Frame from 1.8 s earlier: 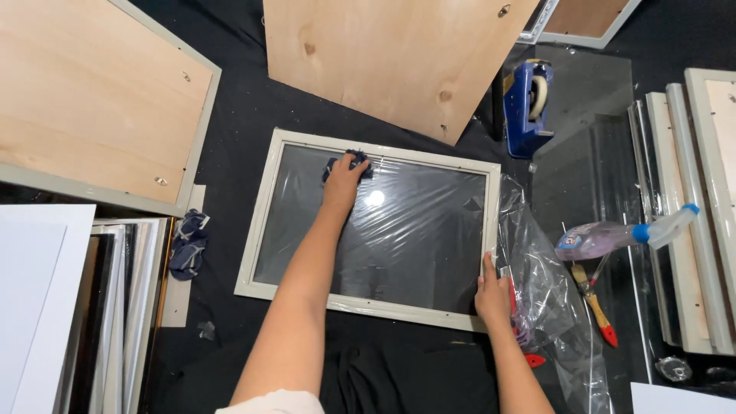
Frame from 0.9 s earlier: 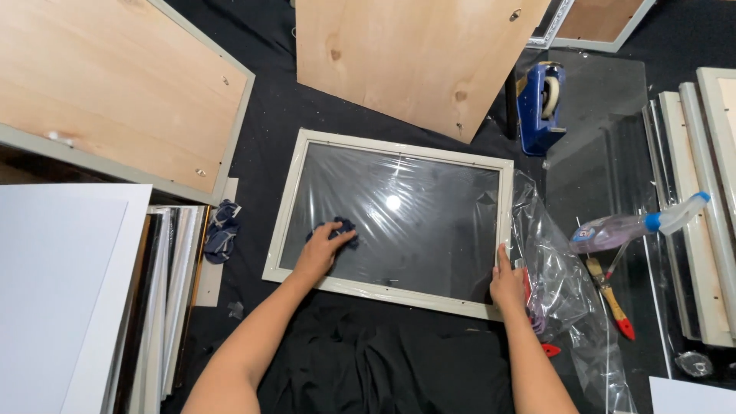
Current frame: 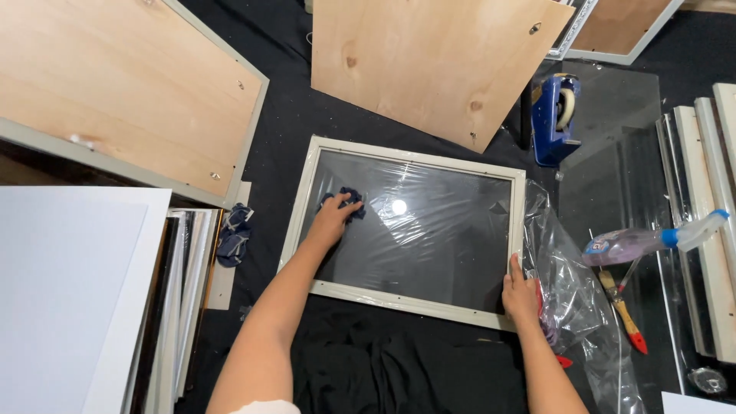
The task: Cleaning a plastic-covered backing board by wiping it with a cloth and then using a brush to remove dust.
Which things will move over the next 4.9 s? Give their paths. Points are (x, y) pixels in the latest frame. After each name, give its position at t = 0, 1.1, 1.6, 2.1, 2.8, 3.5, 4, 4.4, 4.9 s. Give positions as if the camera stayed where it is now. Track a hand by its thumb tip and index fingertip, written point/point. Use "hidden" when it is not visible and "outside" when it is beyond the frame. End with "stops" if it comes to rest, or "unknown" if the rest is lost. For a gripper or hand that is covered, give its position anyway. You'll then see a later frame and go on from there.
dark blue cloth: (345, 205) (333, 154) (328, 176) (308, 265) (336, 166) (336, 247) (351, 250) (378, 167) (382, 237)
left hand: (347, 213)/(361, 205) (338, 161)/(339, 146) (330, 186)/(334, 169) (308, 276)/(318, 259) (338, 171)/(343, 158) (337, 257)/(350, 248) (356, 260)/(367, 252) (384, 173)/(392, 164) (389, 248)/(401, 240)

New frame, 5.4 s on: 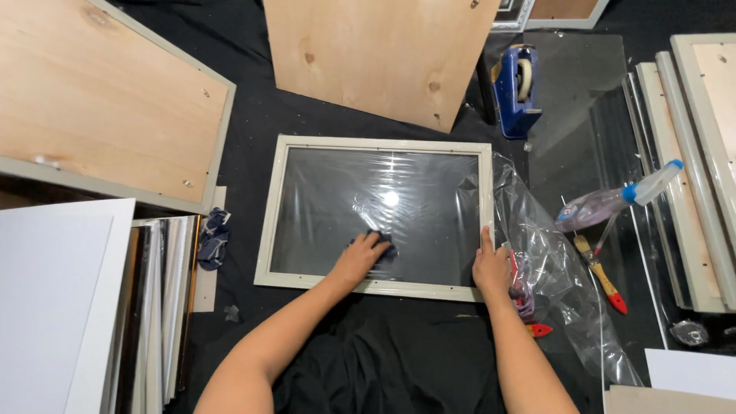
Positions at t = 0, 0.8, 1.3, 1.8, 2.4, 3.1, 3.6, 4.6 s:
dark blue cloth: (375, 245) (380, 194) (394, 250) (400, 159) (420, 273) (440, 167) (446, 239) (459, 169)
left hand: (377, 253)/(388, 246) (385, 202)/(396, 197) (399, 262)/(408, 256) (406, 160)/(410, 155) (427, 284)/(436, 280) (446, 171)/(449, 169) (452, 251)/(462, 243) (461, 174)/(468, 167)

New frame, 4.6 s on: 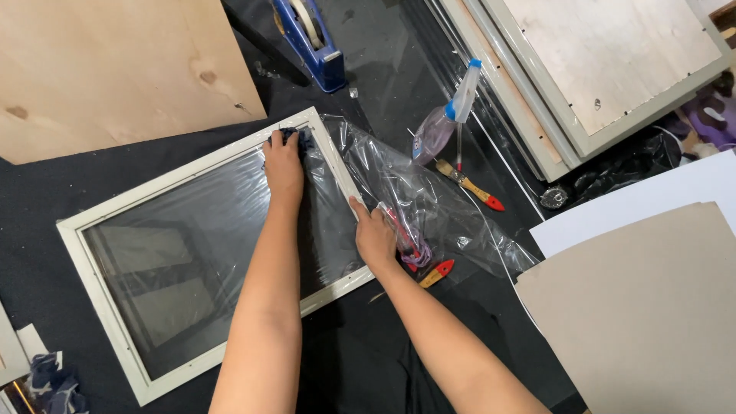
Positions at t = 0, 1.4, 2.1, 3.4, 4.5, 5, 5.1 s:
dark blue cloth: (289, 143) (315, 192) (274, 161) (93, 243) (286, 184) (93, 298) (97, 295)
left hand: (294, 147)/(297, 135) (323, 204)/(333, 192) (289, 162)/(289, 148) (96, 246)/(82, 237) (297, 192)/(298, 174) (106, 309)/(97, 286) (113, 306)/(99, 285)

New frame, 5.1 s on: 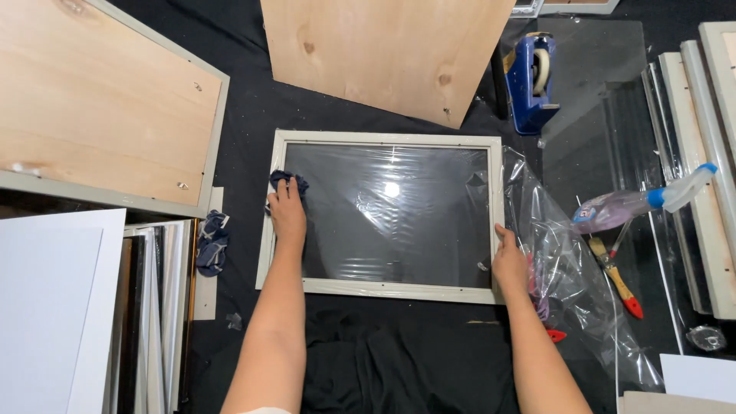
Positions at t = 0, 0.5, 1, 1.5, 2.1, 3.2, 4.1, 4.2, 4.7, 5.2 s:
dark blue cloth: (287, 185) (415, 196) (479, 209) (330, 198) (345, 213) (343, 216) (435, 231) (453, 231) (429, 247) (281, 249)
left hand: (290, 198)/(294, 179) (425, 209)/(426, 190) (486, 217)/(495, 206) (333, 209)/(340, 194) (355, 224)/(351, 205) (345, 234)/(358, 215) (442, 245)/(448, 227) (461, 246)/(468, 228) (433, 258)/(444, 253) (285, 260)/(297, 244)

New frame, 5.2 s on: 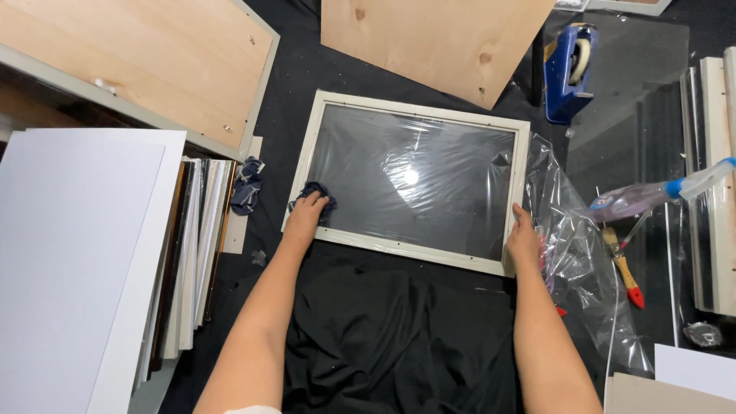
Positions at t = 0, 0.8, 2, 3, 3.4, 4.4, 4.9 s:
dark blue cloth: (314, 201) (455, 213) (332, 217) (474, 224) (504, 239) (364, 214) (322, 210)
left hand: (316, 213)/(329, 199) (460, 223)/(467, 221) (318, 228)/(335, 225) (472, 233)/(485, 234) (499, 247)/(511, 250) (362, 220)/(374, 219) (320, 221)/(330, 217)
right hand: (519, 226)/(515, 206) (499, 240)/(501, 235) (523, 252)/(518, 255) (526, 236)/(522, 232) (513, 239)/(516, 231) (518, 240)/(520, 232) (524, 241)/(524, 231)

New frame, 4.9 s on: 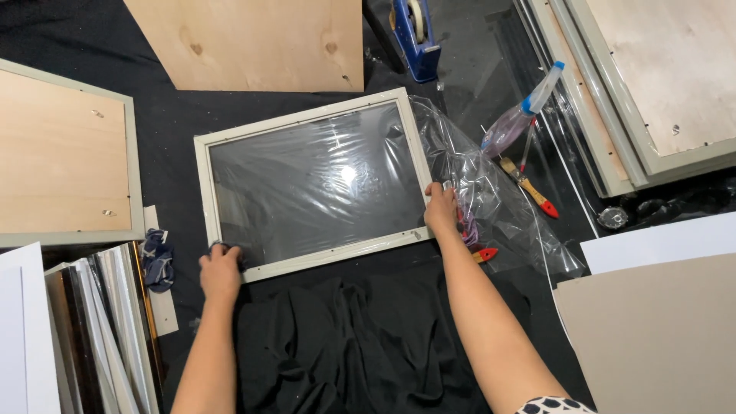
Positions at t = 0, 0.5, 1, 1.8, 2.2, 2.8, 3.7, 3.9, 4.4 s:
dark blue cloth: (227, 254) (356, 219) (356, 212) (317, 193) (350, 169) (259, 178) (227, 159) (266, 146) (394, 131)
left hand: (228, 267)/(239, 258) (359, 223)/(369, 221) (357, 217)/(364, 214) (327, 192)/(326, 190) (356, 172)/(358, 173) (267, 178)/(259, 167) (233, 163)/(226, 155) (273, 148)/(265, 140) (403, 140)/(404, 132)
right hand: (432, 203)/(429, 194) (432, 202)/(430, 193) (428, 200)/(429, 194) (418, 198)/(422, 174) (413, 194)/(423, 174) (407, 195)/(418, 176) stops

